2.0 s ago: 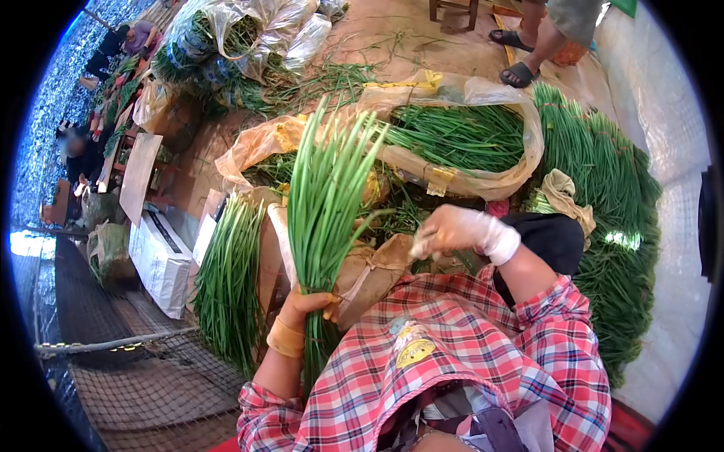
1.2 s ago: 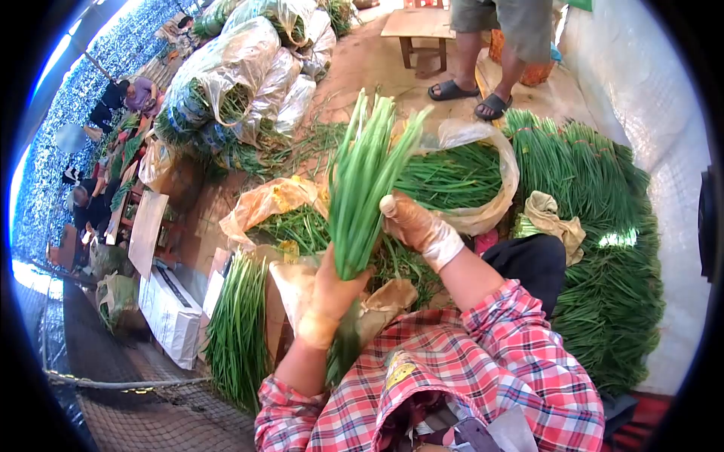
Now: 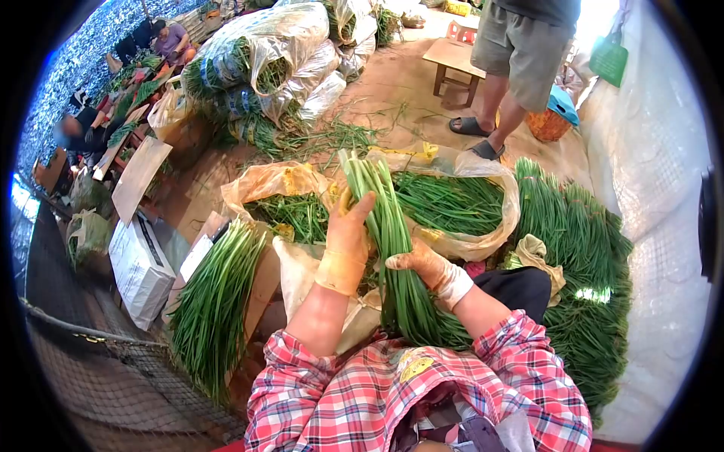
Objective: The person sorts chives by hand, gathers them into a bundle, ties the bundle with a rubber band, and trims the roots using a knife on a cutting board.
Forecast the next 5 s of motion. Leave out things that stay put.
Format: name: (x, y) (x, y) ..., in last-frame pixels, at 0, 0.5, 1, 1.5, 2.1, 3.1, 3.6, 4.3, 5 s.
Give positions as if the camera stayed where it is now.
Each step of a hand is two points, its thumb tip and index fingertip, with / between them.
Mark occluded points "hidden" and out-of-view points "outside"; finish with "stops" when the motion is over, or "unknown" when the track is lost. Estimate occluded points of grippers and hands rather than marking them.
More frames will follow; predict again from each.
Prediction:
handful of green chives: (395, 249) (402, 248) (420, 242) (431, 246) (449, 234) (424, 248) (419, 248) (425, 248) (447, 239)
left hand: (368, 190)/(367, 180) (363, 173)/(354, 165) (358, 183)/(355, 181) (321, 153)/(323, 153) (340, 137)/(322, 126) (396, 201)/(391, 178) (388, 204)/(384, 199) (306, 150)/(303, 145) (392, 183)/(398, 180)
right hand: (390, 264)/(374, 242) (400, 264)/(382, 251) (423, 258)/(404, 249) (440, 258)/(402, 244) (448, 239)/(434, 221) (424, 253)/(405, 248) (421, 256)/(404, 245) (432, 250)/(407, 240) (448, 248)/(425, 229)

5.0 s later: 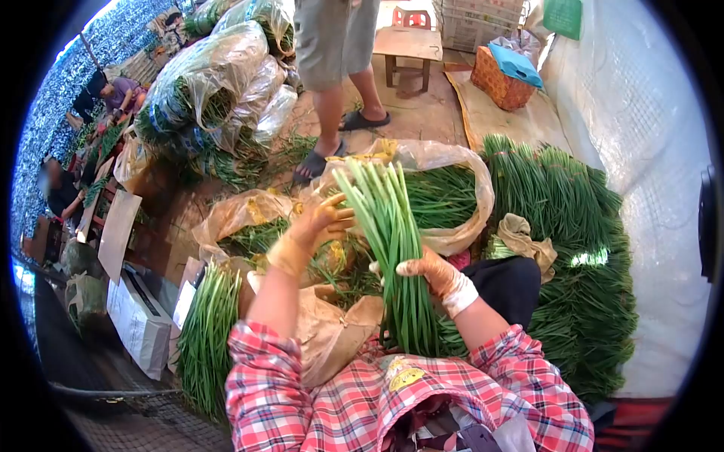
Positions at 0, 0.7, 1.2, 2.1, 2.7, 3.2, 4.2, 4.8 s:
handful of green chives: (402, 258) (363, 279) (254, 211) (271, 229) (258, 211) (263, 172) (358, 266) (360, 227)
left hand: (332, 210)/(346, 199) (335, 226)/(352, 196) (123, 202)/(128, 195) (165, 192)/(167, 179) (131, 184)/(137, 179) (172, 132)/(174, 132) (406, 324)/(417, 314) (347, 283)/(359, 259)
right hand: (402, 270)/(379, 249) (369, 298)/(333, 281) (432, 260)/(429, 254) (363, 220)/(356, 220) (362, 241)/(357, 234) (335, 263)/(335, 236) (390, 246)/(344, 265) (385, 269)/(362, 258)

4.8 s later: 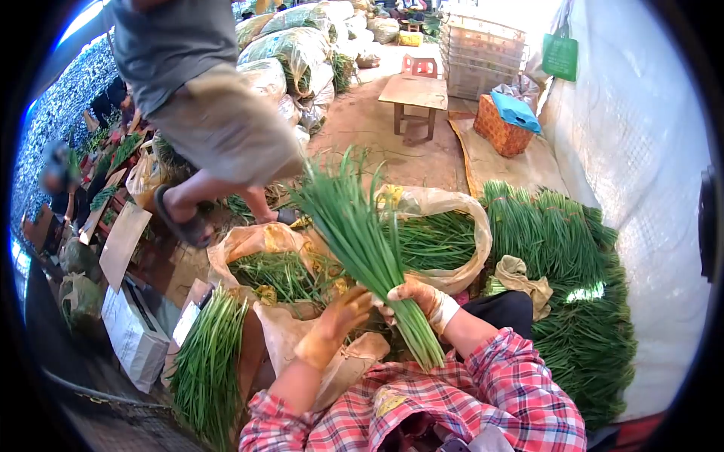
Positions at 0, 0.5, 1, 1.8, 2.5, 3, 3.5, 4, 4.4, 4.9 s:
handful of green chives: (371, 260) (338, 254) (325, 267) (325, 275) (298, 288) (294, 280) (282, 282) (176, 275) (147, 360) (194, 333)
left hand: (358, 306)/(368, 289) (371, 290)/(366, 271) (365, 312)/(368, 289) (361, 316)/(359, 296) (299, 302)/(326, 282) (314, 300)/(327, 282) (305, 288)/(309, 272) (209, 282)/(205, 266) (169, 376)/(176, 369) (222, 338)/(189, 315)
right hand: (392, 297)/(370, 288) (375, 322)/(388, 307) (393, 161)/(389, 165) (383, 188)/(385, 188) (351, 334)/(345, 321) (355, 346)/(343, 329) (352, 321)/(350, 288) (267, 288)/(254, 268) (179, 322)/(165, 317) (203, 309)/(191, 295)

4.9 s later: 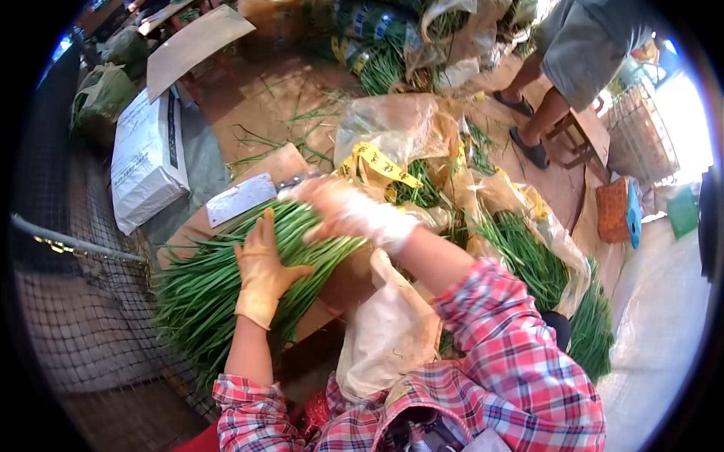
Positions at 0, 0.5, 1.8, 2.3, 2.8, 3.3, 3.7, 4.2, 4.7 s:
large bundle of green chives: (251, 282) (275, 255) (278, 258) (274, 254) (258, 266) stops
translucent plastic bag of chive scraps: (396, 164) (402, 163) (381, 180) (381, 180) (391, 176) stops
left hand: (309, 272)/(270, 211) (309, 276)/(280, 212) (319, 268)/(283, 212) (307, 268)/(276, 208) (308, 293)/(271, 219) unknown
right hand: (315, 227)/(302, 189) (423, 142)/(416, 152) (319, 243)/(317, 227) (390, 257)/(388, 238) (323, 277)/(314, 268) (350, 308)/(346, 302) (338, 293)/(338, 289) (338, 314)/(330, 309) (309, 404)/(311, 400)

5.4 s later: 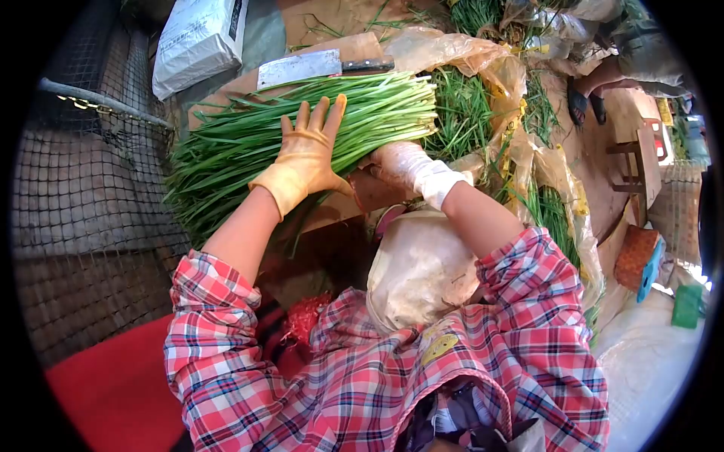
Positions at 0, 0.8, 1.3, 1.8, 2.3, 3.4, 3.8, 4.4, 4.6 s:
large bundle of green chives: (303, 141) (298, 135) (299, 136) (291, 130) (308, 137) (309, 179) (315, 179) (307, 182) (303, 184)
red tie band: (359, 200) (385, 195) (335, 147) (352, 125) hidden (359, 169) stops
left hand: (345, 189)/(340, 98) (335, 164)/(337, 89) (336, 157)/(333, 90) (335, 148)/(327, 94) (348, 107)/(349, 105) (325, 137)/(317, 135) (342, 142)/(331, 147) (345, 141)/(343, 140) (344, 140)/(343, 139)
right hand: (376, 174)/(367, 171) (397, 179)/(393, 177) (356, 157)/(348, 153) (344, 105)/(350, 104) (364, 148)/(365, 141) (364, 169)/(364, 160) (364, 169)/(365, 162) (351, 156)/(357, 159) (351, 155)/(357, 160)

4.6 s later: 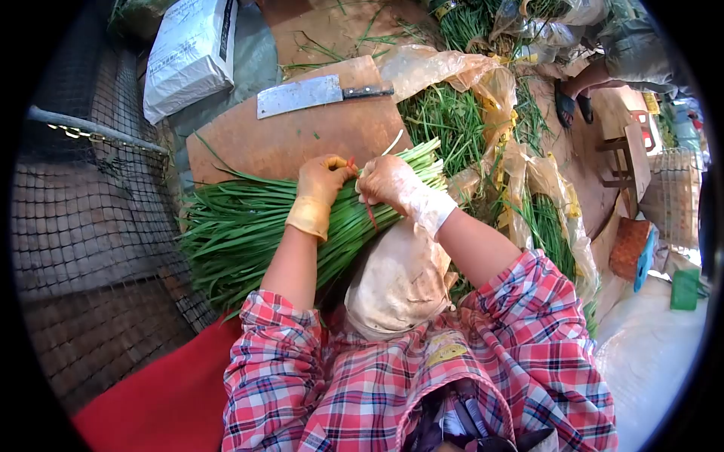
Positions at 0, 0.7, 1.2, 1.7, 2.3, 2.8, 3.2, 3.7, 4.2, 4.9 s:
large bundle of green chives: (315, 217) (310, 223) (284, 227) (308, 224) (308, 185) (321, 192) (341, 179) (323, 189) (314, 163) (336, 192)
cleaver with black handle: (317, 95) (317, 95) (317, 95) (317, 95) (317, 95) (317, 95) (317, 95) (317, 95) (370, 96) (456, 144)
red tie band: (364, 201) (368, 207) (363, 214) (368, 216) (344, 161) (351, 181) (350, 200) (350, 223) (328, 201) (360, 259)
left hand: (351, 172)/(350, 170) (353, 173)/(356, 171) (354, 166)/(351, 170) (376, 260)/(367, 235) (343, 198)/(322, 130) (359, 201)/(337, 147) (363, 203)/(352, 137) (354, 218)/(335, 148) (334, 197)/(311, 126) (389, 216)/(387, 132)
right hand: (361, 188)/(366, 192) (361, 190)/(369, 191) (383, 230)/(358, 148) (400, 190)/(389, 132) (439, 206)/(432, 193) (354, 177)/(348, 168) (367, 150)/(355, 150) (424, 134)/(405, 113) (425, 119)/(417, 93) (482, 198)/(474, 170)

